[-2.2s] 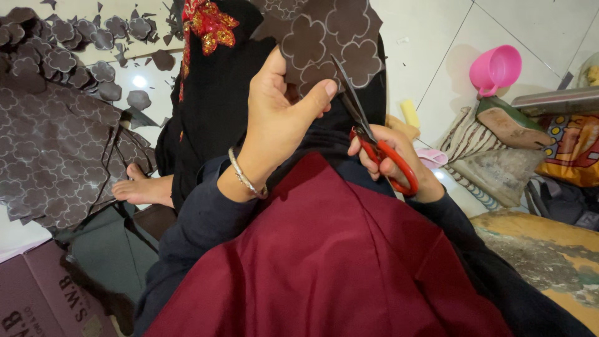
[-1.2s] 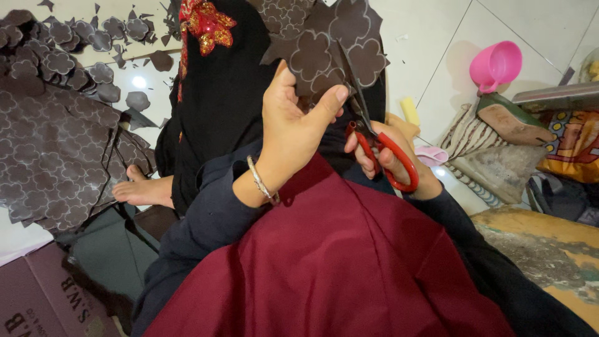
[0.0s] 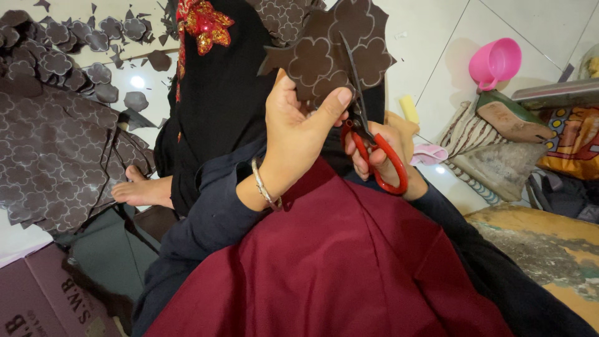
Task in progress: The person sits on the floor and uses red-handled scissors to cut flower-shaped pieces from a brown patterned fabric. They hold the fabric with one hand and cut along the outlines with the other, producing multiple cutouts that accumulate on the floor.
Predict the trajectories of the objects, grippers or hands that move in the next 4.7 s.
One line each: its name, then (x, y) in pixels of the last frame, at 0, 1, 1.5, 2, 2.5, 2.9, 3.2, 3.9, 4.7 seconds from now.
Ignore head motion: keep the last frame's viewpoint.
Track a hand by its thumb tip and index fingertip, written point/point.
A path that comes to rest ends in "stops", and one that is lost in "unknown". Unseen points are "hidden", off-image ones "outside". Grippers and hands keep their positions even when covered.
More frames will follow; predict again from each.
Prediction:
red-handled scissors: (363, 129) (367, 128) (363, 124) (413, 134) (397, 137) stops
brown flower-patterned fabric piece: (335, 52) (347, 51) (329, 35) (314, 44) (344, 59) (357, 71) (357, 76) (364, 81) (369, 86)
left hand: (343, 93)/(328, 78) (338, 84)/(306, 42) (323, 70)/(291, 49) (303, 70)/(283, 25) (322, 91)/(314, 38) (334, 105)/(331, 49) (339, 114)/(337, 47) (342, 118)/(343, 51) (347, 120)/(353, 56)
right hand: (381, 156)/(351, 149) (386, 156)/(357, 148) (391, 161)/(352, 143) (453, 174)/(400, 149) (435, 174)/(391, 160) (437, 176)/(385, 159) (432, 176)/(377, 157) (437, 168)/(386, 161) (452, 167)/(385, 159)

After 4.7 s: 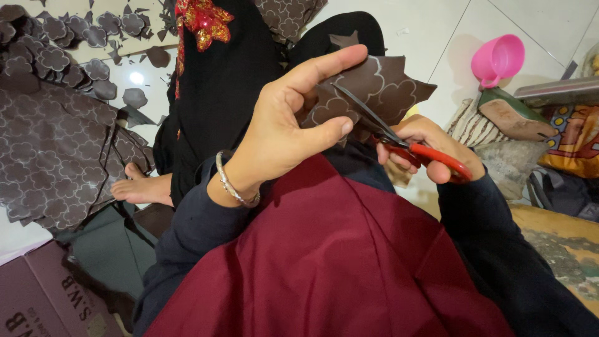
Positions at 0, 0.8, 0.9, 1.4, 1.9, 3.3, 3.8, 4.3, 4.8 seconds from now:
red-handled scissors: (396, 141) (394, 140) (394, 139) (394, 137) (395, 136) (390, 131) (372, 125) (382, 128) (389, 128)
brown flower-patterned fabric piece: (370, 92) (371, 92) (372, 92) (372, 92) (367, 99) (363, 96) (359, 71) (361, 92) (359, 99)
left hand: (347, 126)/(354, 61) (349, 128)/(357, 61) (350, 128)/(357, 61) (349, 128)/(359, 61) (344, 125)/(360, 61) (345, 116)/(339, 46) (340, 87)/(329, 23) (341, 103)/(332, 18) (335, 109)/(338, 24)
right hand: (452, 174)/(385, 162) (446, 169)/(381, 162) (446, 169)/(384, 161) (423, 157)/(387, 157) (409, 151)/(388, 155) (395, 129)/(384, 141) (400, 165)/(366, 143) (377, 136)/(377, 144) (384, 120)/(385, 141)

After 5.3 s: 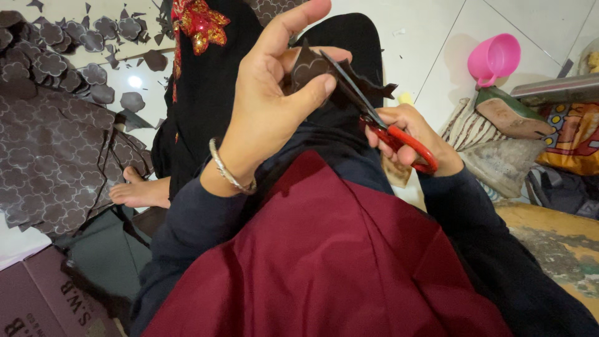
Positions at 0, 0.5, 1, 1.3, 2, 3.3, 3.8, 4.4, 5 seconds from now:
red-handled scissors: (377, 121) (373, 124) (370, 123) (370, 120) (367, 120) (363, 116) (405, 63) (389, 59) (377, 72)
brown flower-patterned fabric piece: (348, 84) (346, 93) (356, 81) (358, 77) (358, 71) hidden (315, 84) stops
small brown flower cutout: hidden hidden hidden hidden hidden (305, 69) (294, 80) (295, 88) (310, 66)
left hand: (328, 85)/(318, 8) (331, 91)/(319, 9) (336, 77)/(316, 3) (337, 78)/(310, 10) (335, 78)/(306, 11) (321, 70)/(283, 11) (299, 75)/(284, 29) (294, 91)/(296, 46) (303, 65)/(302, 43)
right hand: (384, 137)/(378, 143) (366, 129)/(375, 146) (400, 154)/(370, 147) (403, 154)/(372, 146) (392, 147)/(369, 148) (390, 145)/(365, 149) (448, 80)/(363, 84) (430, 51)/(356, 55) (340, 113)/(340, 81)

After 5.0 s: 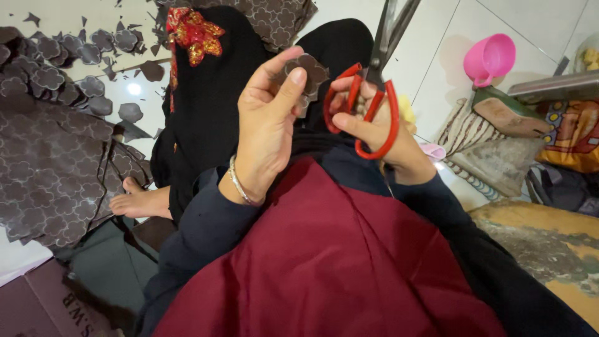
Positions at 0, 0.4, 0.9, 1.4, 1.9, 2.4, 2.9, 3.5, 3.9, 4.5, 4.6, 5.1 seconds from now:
red-handled scissors: (374, 77) (370, 95) (352, 112) (344, 120) (341, 123) (340, 124) (339, 124) (340, 126) stops
small brown flower cutout: (307, 73) (309, 74) (300, 79) (309, 86) stops
left hand: (299, 73)/(298, 50) (304, 87)/(304, 67) (311, 93)/(300, 72) (318, 94)/(309, 79) (313, 91)/(295, 71) (316, 96)/(295, 74) (316, 95)/(294, 70) (319, 96)/(296, 68) (319, 97)/(296, 70) (317, 95)/(298, 69) stops
right hand: (339, 119)/(337, 86) (349, 136)/(343, 102) (353, 159)/(328, 120) (350, 169)/(324, 127) (351, 173)/(325, 130) (358, 175)/(325, 136) (360, 173)/(322, 133) (367, 173)/(322, 136) (375, 171)/(321, 142) (376, 171)/(337, 148) (377, 171)/(333, 145) (378, 170)/(344, 154)

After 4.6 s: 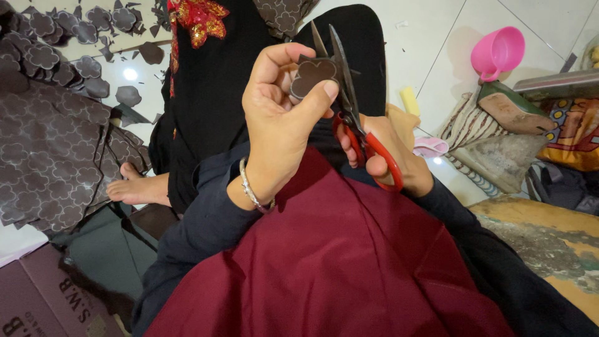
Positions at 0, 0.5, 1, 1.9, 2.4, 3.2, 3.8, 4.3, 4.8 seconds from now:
red-handled scissors: (353, 118) (354, 118) (358, 120) (377, 107) (364, 114) (370, 115) (372, 116) (375, 117) (375, 112)
small brown flower cutout: (314, 76) (316, 77) (313, 76) (305, 70) (324, 86) (318, 86) (321, 102) (325, 102) (325, 88)
left hand: (329, 83)/(310, 56) (329, 85)/(313, 54) (329, 86)/(314, 55) (318, 80)/(317, 71) (328, 100)/(324, 102) (321, 100)/(315, 100) (322, 121)/(323, 113) (324, 119)/(320, 112) (316, 95)/(311, 104)
right hand: (388, 167)/(339, 137) (387, 166)/(350, 148) (392, 164)/(359, 153) (402, 153)/(355, 122) (400, 163)/(349, 134) (405, 154)/(373, 148) (404, 159)/(359, 136) (407, 157)/(382, 146) (411, 144)/(386, 142)

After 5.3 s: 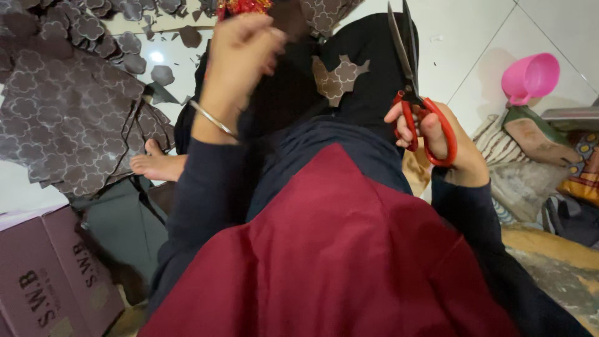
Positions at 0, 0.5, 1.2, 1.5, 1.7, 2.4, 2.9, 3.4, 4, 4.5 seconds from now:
red-handled scissors: (413, 95) (419, 94) (421, 90) (419, 85) (414, 90) (400, 103) (394, 105) (395, 103) (396, 103) (400, 104)
brown flower-patterned fabric piece: (337, 79) (337, 79) (342, 61) (389, 51) (392, 61) (375, 43) (377, 48) (376, 47) (377, 48) (378, 41)
right hand: (433, 122)/(392, 121) (428, 117)/(399, 116) (419, 109)/(399, 107) (397, 104)/(395, 97) (386, 105)/(390, 95) (394, 132)/(374, 111) (399, 136)/(367, 116) (404, 136)/(366, 115) (411, 139)/(370, 120) (411, 135)/(389, 130)

